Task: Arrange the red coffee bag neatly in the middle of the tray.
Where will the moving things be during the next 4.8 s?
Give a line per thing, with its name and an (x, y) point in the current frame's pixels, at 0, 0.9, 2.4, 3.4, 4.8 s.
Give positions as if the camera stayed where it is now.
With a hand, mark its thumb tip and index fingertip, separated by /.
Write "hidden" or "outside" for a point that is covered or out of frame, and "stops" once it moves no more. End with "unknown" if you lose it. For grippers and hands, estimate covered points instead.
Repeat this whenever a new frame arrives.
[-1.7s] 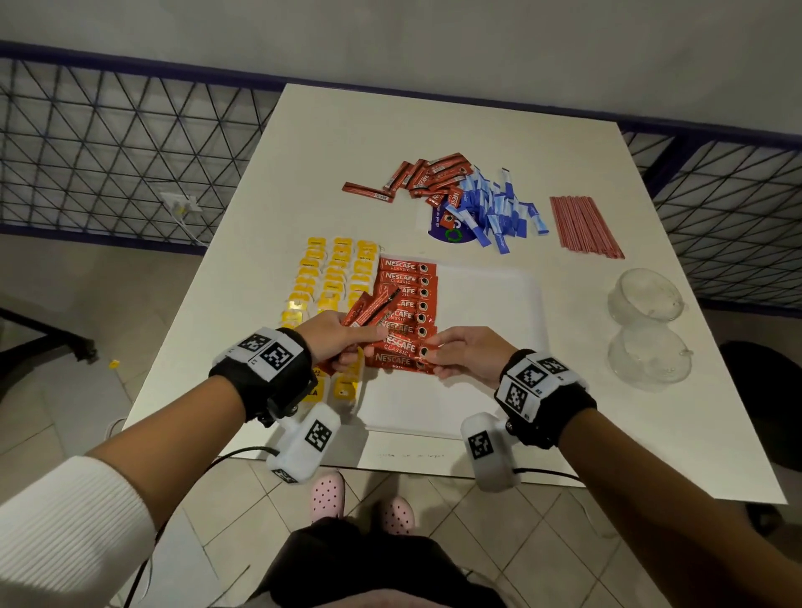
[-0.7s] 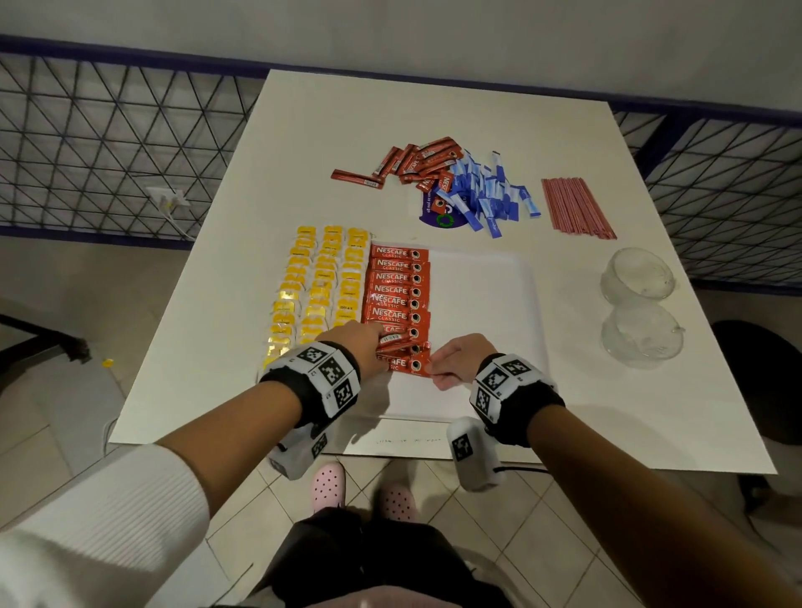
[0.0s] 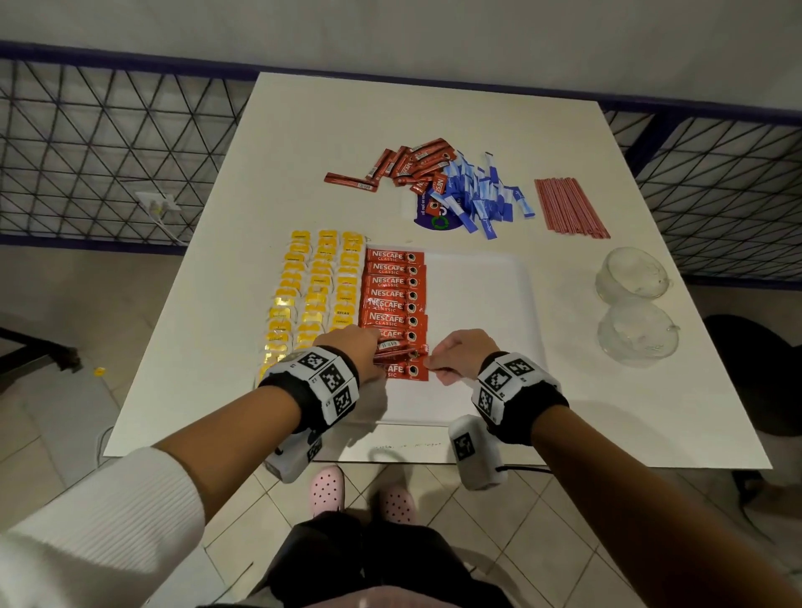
bunch of red coffee sachets: (391, 350) (341, 298) (383, 372) (379, 363) (338, 329)
red Nescafe sachet: hidden (389, 314) (398, 390) (396, 387) (392, 387)
left hand: (386, 368)/(377, 343) (370, 308)/(365, 334) (389, 393)/(381, 365) (382, 379)/(372, 347) (364, 330)/(371, 358)
right hand: (423, 363)/(432, 358) (415, 312)/(407, 299) (415, 389)/(427, 395) (412, 388)/(432, 396) (403, 332)/(410, 328)

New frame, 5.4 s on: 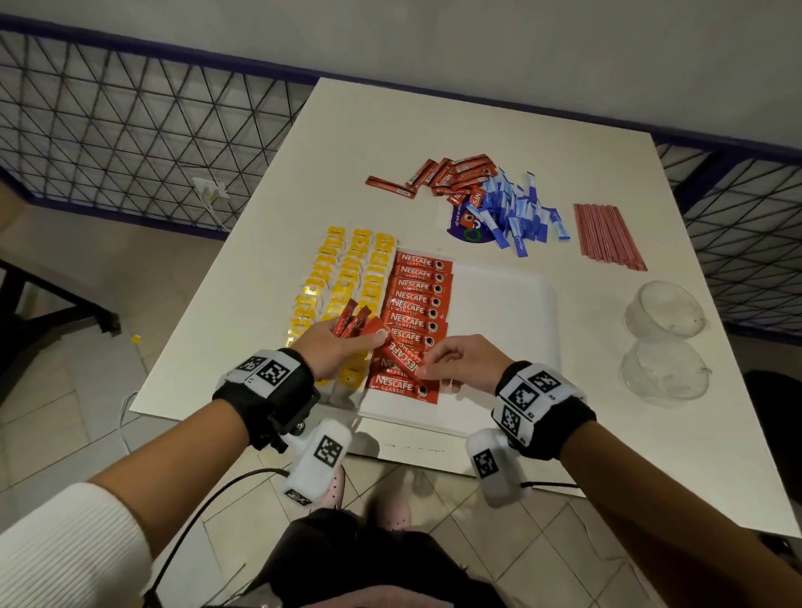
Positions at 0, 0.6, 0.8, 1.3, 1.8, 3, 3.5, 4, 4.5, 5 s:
bunch of red coffee sachets: (351, 322) (385, 343) (389, 367) (392, 387) (390, 387) (368, 347) hidden hidden hidden hidden
red Nescafe sachet: (400, 355) (406, 377) (409, 388) (407, 406) (401, 407) (399, 406) (399, 406) hidden hidden hidden
red Nescafe sachet: hidden hidden hidden hidden hidden (399, 358) (394, 364) (405, 408) (403, 412) (399, 412)
red Nescafe sachet: hidden hidden hidden hidden hidden hidden (353, 342) (375, 384) (384, 385) (392, 347)
left hand: (388, 330)/(376, 338) (412, 368)/(408, 355) (406, 397)/(400, 366) (400, 401)/(399, 365) (394, 404)/(394, 363) (402, 366)/(396, 371) (386, 356)/(373, 368) (382, 391)/(380, 387) (386, 389)/(385, 371) (398, 369)/(393, 361)
right hand: (413, 373)/(423, 367) (427, 353)/(431, 349) (434, 375)/(437, 374) (426, 400)/(428, 401) (423, 400)/(435, 399) (424, 347)/(422, 336) (416, 363)/(416, 358) (434, 408)/(433, 401) (425, 410)/(428, 406) (417, 355)/(420, 337)

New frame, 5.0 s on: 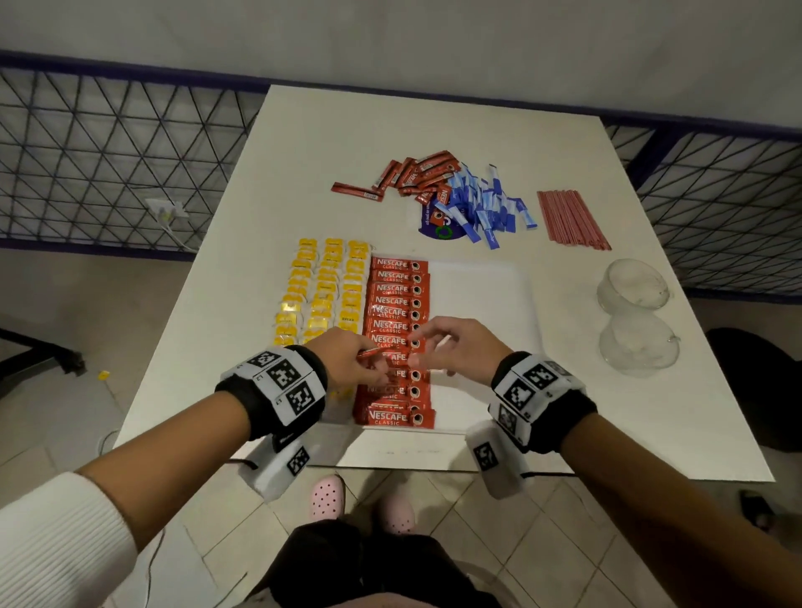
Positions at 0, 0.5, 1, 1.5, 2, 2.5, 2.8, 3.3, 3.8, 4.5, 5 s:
red Nescafe sachet: (380, 355) (368, 271) (347, 262) (394, 247) (408, 249) (403, 261) stops
red coffee sachet with dark stripe: (357, 192) (357, 192) (357, 192) (357, 192) (357, 192) (357, 192) (357, 192) (357, 192) (362, 193) (357, 197) (353, 167)
left hand: (388, 376)/(382, 368) (358, 273)/(350, 284) (354, 255)/(340, 268) (387, 254)/(384, 256) (388, 240)/(387, 242) (396, 260)/(395, 255) (397, 260)/(397, 254) (384, 218)/(384, 214) (351, 192)/(352, 181) (351, 202)/(349, 197) (351, 175)/(349, 179)
right hand: (405, 360)/(406, 342) (386, 268)/(390, 269) (354, 289)/(361, 288) (382, 268)/(389, 268) (428, 250)/(431, 255) (419, 263)/(426, 263) (420, 264)/(428, 270) (434, 224)/(439, 233) (433, 213)/(445, 217) (428, 191)/(426, 167) (413, 187)/(418, 178)

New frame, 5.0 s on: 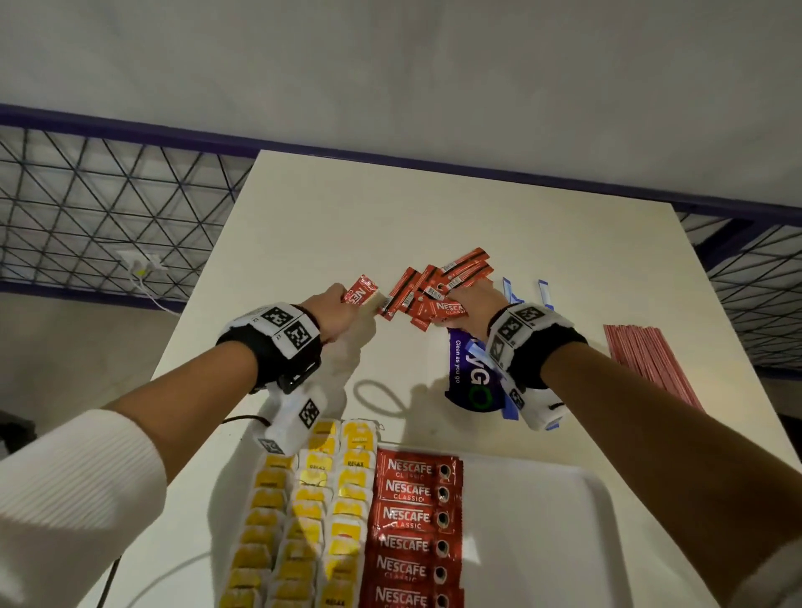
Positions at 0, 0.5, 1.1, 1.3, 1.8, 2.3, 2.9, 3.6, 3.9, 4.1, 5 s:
bunch of red Nescafe sachets: (445, 308) (388, 347) (313, 490) (314, 529) (265, 511) (290, 505) (342, 491) (340, 485) (323, 456) (321, 442) (354, 442)
red Nescafe sachet: hidden hidden (397, 446) (387, 470) (362, 542) (386, 598) (402, 551) (422, 518) (431, 494) (426, 490) (419, 497)
left hand: (353, 308)/(350, 313) (403, 316)/(413, 347) (321, 493)/(345, 485) (355, 531)/(361, 561) (326, 508)/(299, 533) (350, 529)/(312, 545) (388, 533)/(368, 532) (385, 503)/(355, 534) (367, 469)/(339, 491) (357, 457)/(327, 482) (377, 467)/(357, 478)
right hand: (438, 322)/(444, 300) (379, 367)/(372, 364) (337, 492)/(354, 438) (330, 505)/(345, 456) (368, 509)/(366, 542) (371, 543)/(367, 583) (392, 558)/(400, 549) (456, 517)/(456, 519) (470, 493)/(470, 502) (462, 495)/(461, 500) (454, 484)/(470, 513)

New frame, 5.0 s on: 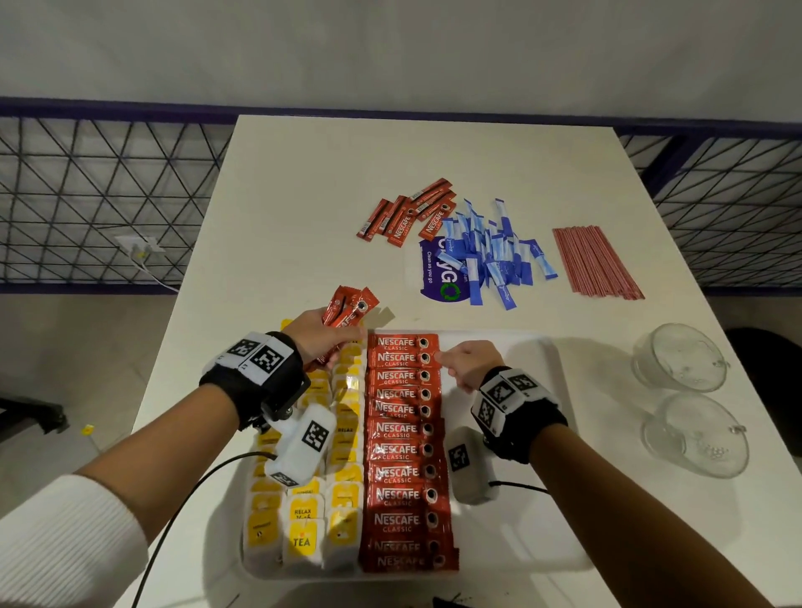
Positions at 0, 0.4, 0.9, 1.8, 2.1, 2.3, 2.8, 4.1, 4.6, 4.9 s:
bunch of red Nescafe sachets: (346, 312) (350, 315) (369, 338) (336, 335) (364, 340) (379, 336) (386, 343) (394, 346) (363, 340) (349, 333)
red Nescafe sachet: hidden hidden (399, 345) (408, 371) (405, 373) (406, 375) (406, 379) hidden hidden hidden
red Nescafe sachet: hidden hidden hidden hidden hidden hidden hidden (408, 338) (397, 355) (398, 354)
left hand: (367, 332)/(352, 337) (368, 326)/(355, 343) (406, 352)/(397, 375) (364, 350)/(346, 363) (378, 359)/(366, 355) (384, 353)/(372, 347) (391, 361)/(383, 345) (418, 375)/(407, 373) (397, 340)/(399, 360) (382, 343)/(376, 356)
right hand: (433, 352)/(445, 367) (433, 344)/(447, 368) (406, 337)/(408, 334) (435, 375)/(435, 367) (428, 376)/(433, 366) (429, 377)/(430, 367) (424, 377)/(438, 372) (406, 343)/(414, 330) (414, 347)/(415, 335) (409, 359)/(419, 347)

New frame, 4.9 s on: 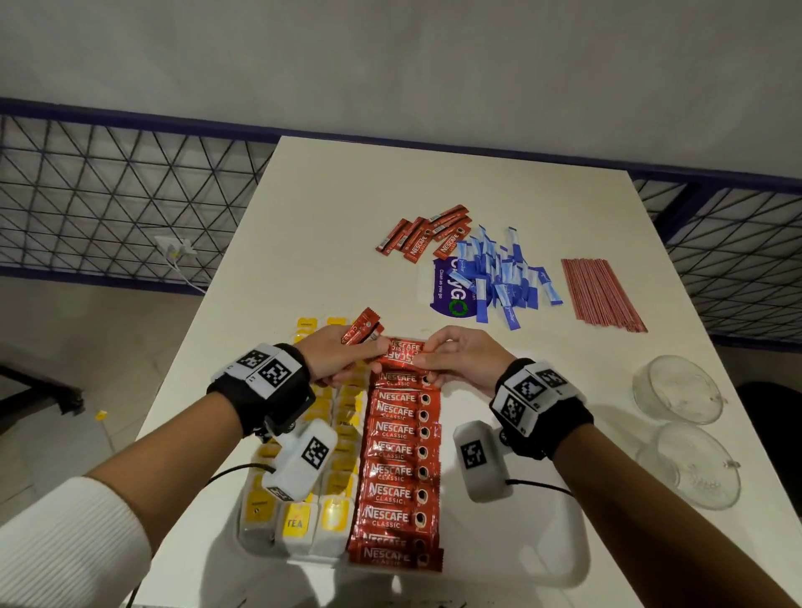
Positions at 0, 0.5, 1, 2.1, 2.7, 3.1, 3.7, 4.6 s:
bunch of red Nescafe sachets: (360, 331) (378, 328) (391, 345) (395, 363) (393, 364) (397, 365) (368, 344) (382, 359)
red Nescafe sachet: (402, 355) (411, 341) (405, 378) (403, 397) (405, 395) (407, 386) hidden hidden
left hand: (388, 343)/(382, 355) (409, 350)/(380, 361) (409, 370)/(400, 369) (394, 382)/(390, 358) (395, 380)/(387, 358) (402, 380)/(410, 379) (386, 348)/(387, 374) (412, 375)/(401, 383)
right hand: (412, 361)/(423, 351) (391, 373)/(407, 374) (431, 360)/(438, 358) (430, 398)/(442, 395) (427, 390)/(440, 386) (420, 366)/(425, 343) (425, 362)/(433, 355) (401, 397)/(414, 399)

